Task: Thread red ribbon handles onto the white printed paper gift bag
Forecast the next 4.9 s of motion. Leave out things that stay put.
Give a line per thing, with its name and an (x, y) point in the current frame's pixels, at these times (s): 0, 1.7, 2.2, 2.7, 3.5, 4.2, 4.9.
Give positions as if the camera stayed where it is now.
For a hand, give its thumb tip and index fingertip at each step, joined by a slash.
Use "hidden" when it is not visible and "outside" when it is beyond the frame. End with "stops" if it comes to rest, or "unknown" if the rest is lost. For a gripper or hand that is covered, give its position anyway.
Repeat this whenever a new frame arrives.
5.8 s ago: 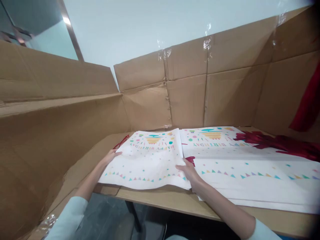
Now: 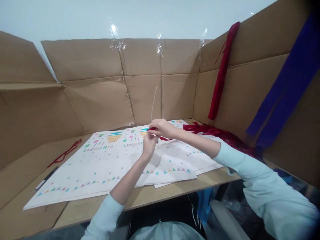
red satin ribbon: (162, 137) (147, 132) (163, 128) (168, 148) (149, 132) (171, 140) (186, 157)
long thin threading rod: (154, 107) (139, 137) (137, 137) hidden hidden hidden (172, 112)
left hand: (161, 133)/(158, 135) (106, 135)/(109, 135) (93, 141)/(97, 139) (123, 131)/(124, 132) (98, 134)/(100, 134) (103, 134)/(103, 135) (182, 124)/(179, 134)
right hand: (148, 133)/(151, 133) (182, 129)/(180, 125) unknown

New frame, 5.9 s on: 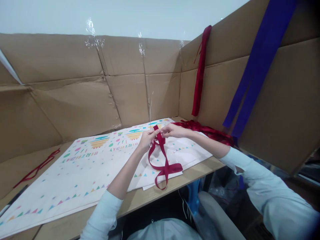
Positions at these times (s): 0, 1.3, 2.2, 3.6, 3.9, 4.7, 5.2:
red satin ribbon: (164, 168) (169, 151) (174, 151) (174, 151) (175, 151) (166, 159) (166, 158)
long thin threading rod: (151, 110) (189, 129) (178, 140) (181, 142) (182, 142) (183, 144) (184, 155)
left hand: (160, 130)/(161, 135) (128, 145)/(128, 147) (135, 152)/(137, 151) (133, 151)/(130, 150) (135, 152)/(135, 147) (135, 152)/(135, 153) (135, 149)/(136, 149)
right hand: (161, 137)/(159, 139) (154, 129)/(146, 127) (145, 144)/(141, 143) (149, 146)/(143, 147) (147, 148)/(145, 149) (146, 147)/(143, 149) (141, 148)/(139, 151)

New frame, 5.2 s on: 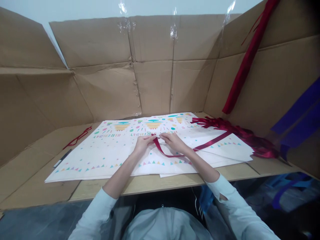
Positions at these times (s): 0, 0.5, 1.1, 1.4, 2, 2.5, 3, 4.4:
white printed birthday gift bag: (156, 150) (156, 150) (153, 148) (139, 146) (132, 148) stops
red satin ribbon: (187, 152) (191, 155) (192, 157) (190, 162) (196, 165) (197, 162) (197, 161) (207, 170)
long thin threading rod: (210, 153) (217, 154) (285, 134) (258, 167) (232, 167) (234, 166) (235, 164) (233, 127)
left hand: (156, 136)/(157, 137) (163, 128)/(163, 129) (189, 153)/(189, 142) (172, 157)/(173, 143) (167, 150)/(167, 140) (166, 150)/(167, 140) (167, 142)/(168, 141) (168, 142)/(168, 142)
right hand: (162, 137)/(159, 140) (164, 131)/(163, 133) (187, 134)/(189, 135) (187, 142)/(189, 142) (170, 138)/(174, 138) (168, 137)/(171, 136) (167, 133)/(171, 134) (175, 143)/(175, 143)

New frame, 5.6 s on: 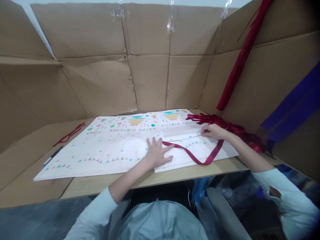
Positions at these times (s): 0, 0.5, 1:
red satin ribbon: (202, 163) (183, 143) (182, 143)
long thin threading rod: (185, 139) (168, 141) (178, 139)
right hand: (203, 135)/(204, 136) (175, 140)/(174, 141) (189, 139)/(189, 139)

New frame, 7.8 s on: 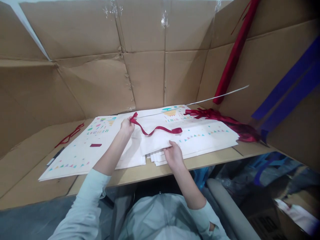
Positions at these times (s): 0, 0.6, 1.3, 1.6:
white printed birthday gift bag: (140, 140) (142, 138) (132, 138) (127, 137)
red satin ribbon: (155, 129) (158, 131) (164, 143) (165, 143)
long thin threading rod: (195, 103) (191, 117) (207, 129) (206, 150)
left hand: (132, 119)/(130, 115) (137, 127)/(133, 124) (144, 124)/(144, 124) (144, 121)/(145, 120)
right hand: (169, 141)/(168, 140) (179, 130)/(178, 131) (149, 128)/(149, 123) (143, 124)/(141, 121)

